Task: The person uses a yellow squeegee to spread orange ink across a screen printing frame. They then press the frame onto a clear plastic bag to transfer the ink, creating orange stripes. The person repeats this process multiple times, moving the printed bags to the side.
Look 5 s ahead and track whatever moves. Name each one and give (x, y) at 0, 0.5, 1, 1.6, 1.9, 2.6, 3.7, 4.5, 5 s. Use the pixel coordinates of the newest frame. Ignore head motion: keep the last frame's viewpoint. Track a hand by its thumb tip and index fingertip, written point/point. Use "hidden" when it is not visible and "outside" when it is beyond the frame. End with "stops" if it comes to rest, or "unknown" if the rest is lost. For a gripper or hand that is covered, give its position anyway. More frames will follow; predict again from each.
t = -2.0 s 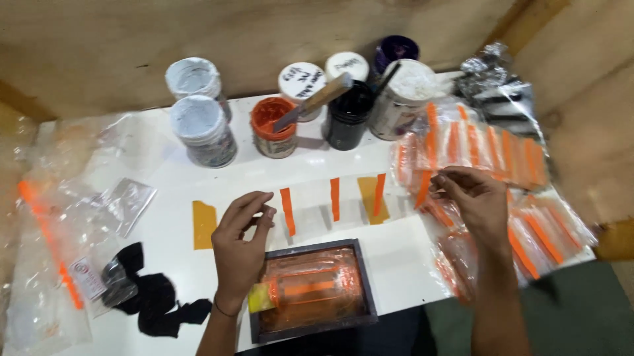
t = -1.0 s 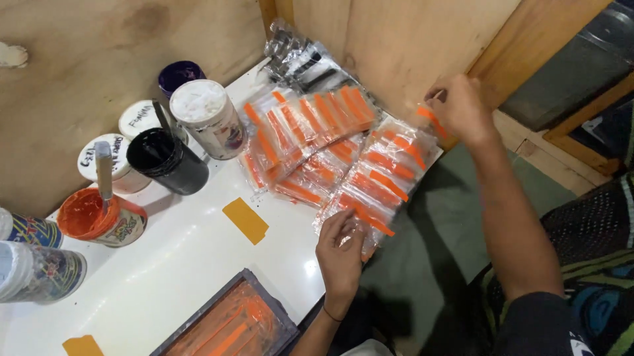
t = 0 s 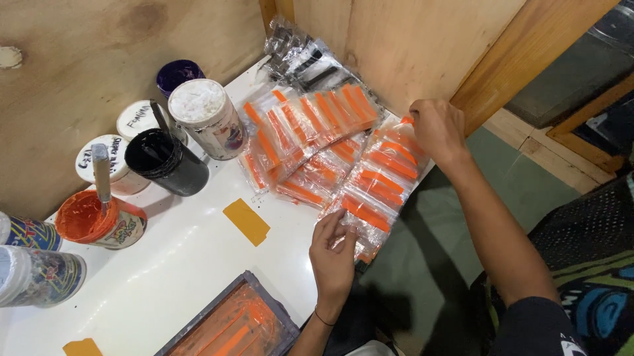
clear plastic bag strip with orange stripes: (382, 178) (383, 177) (380, 179) (366, 186) stops
left hand: (352, 228)/(345, 209) (350, 227)/(345, 208) (349, 233)/(344, 212) (308, 241)/(311, 225) (298, 247)/(302, 232) (249, 271)/(255, 258) outside outside outside
right hand: (428, 115)/(420, 128) (426, 123)/(421, 135) (426, 125)/(414, 132) (402, 141)/(394, 146) (388, 160)/(380, 162) (336, 177)/(326, 177) outside outside outside

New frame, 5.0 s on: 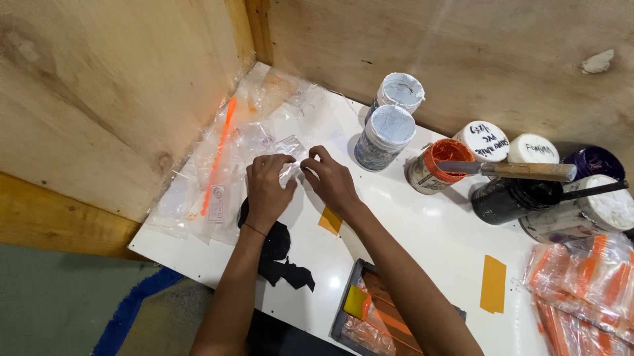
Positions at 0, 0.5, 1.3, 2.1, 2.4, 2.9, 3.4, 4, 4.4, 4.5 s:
blank clear plastic bag strip: (291, 164) (312, 183) (356, 207) (415, 243) stops
left hand: (293, 178)/(295, 164) (298, 179)/(303, 178) (295, 179)/(302, 179) (352, 213)/(359, 205) (350, 222)/(355, 206) stops
right hand: (306, 172)/(302, 168) (329, 203)/(324, 198) (409, 248)/(403, 243) (482, 275)/(481, 255) (481, 288)/(487, 265) (482, 290)/(489, 267) (482, 288)/(491, 266) (483, 286)/(490, 266) (477, 280)/(485, 260) (457, 280)/(454, 265)

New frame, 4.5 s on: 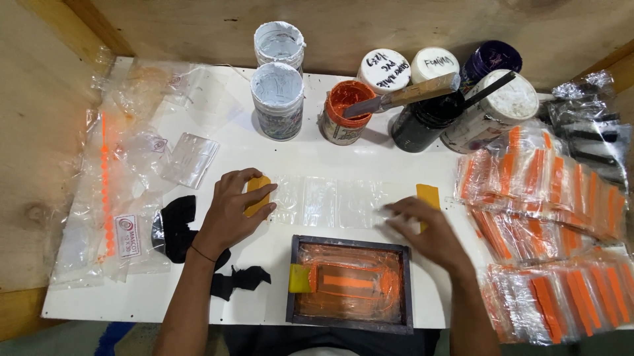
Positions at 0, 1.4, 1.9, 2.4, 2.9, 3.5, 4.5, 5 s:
blank clear plastic bag strip: (342, 203) (312, 216) stops
screen printing frame: (350, 283) (292, 199) stops
yellow squeegee: (301, 278) (301, 278) (301, 278) (301, 278) (301, 278) (301, 278) (285, 175) (287, 182)
left hand: (272, 206)/(275, 188) (253, 184)/(253, 175) (254, 184)/(254, 174) (255, 184)/(254, 175) (254, 186)/(252, 174) (250, 186)/(252, 170) (259, 188)/(256, 172) (259, 188)/(257, 172)
right hand: (388, 223)/(383, 209) (320, 188)/(330, 180) (318, 188)/(329, 181) (317, 189)/(329, 181) (312, 193)/(330, 182) (298, 151)/(293, 131) (287, 185)/(286, 179) (291, 191)/(286, 188)

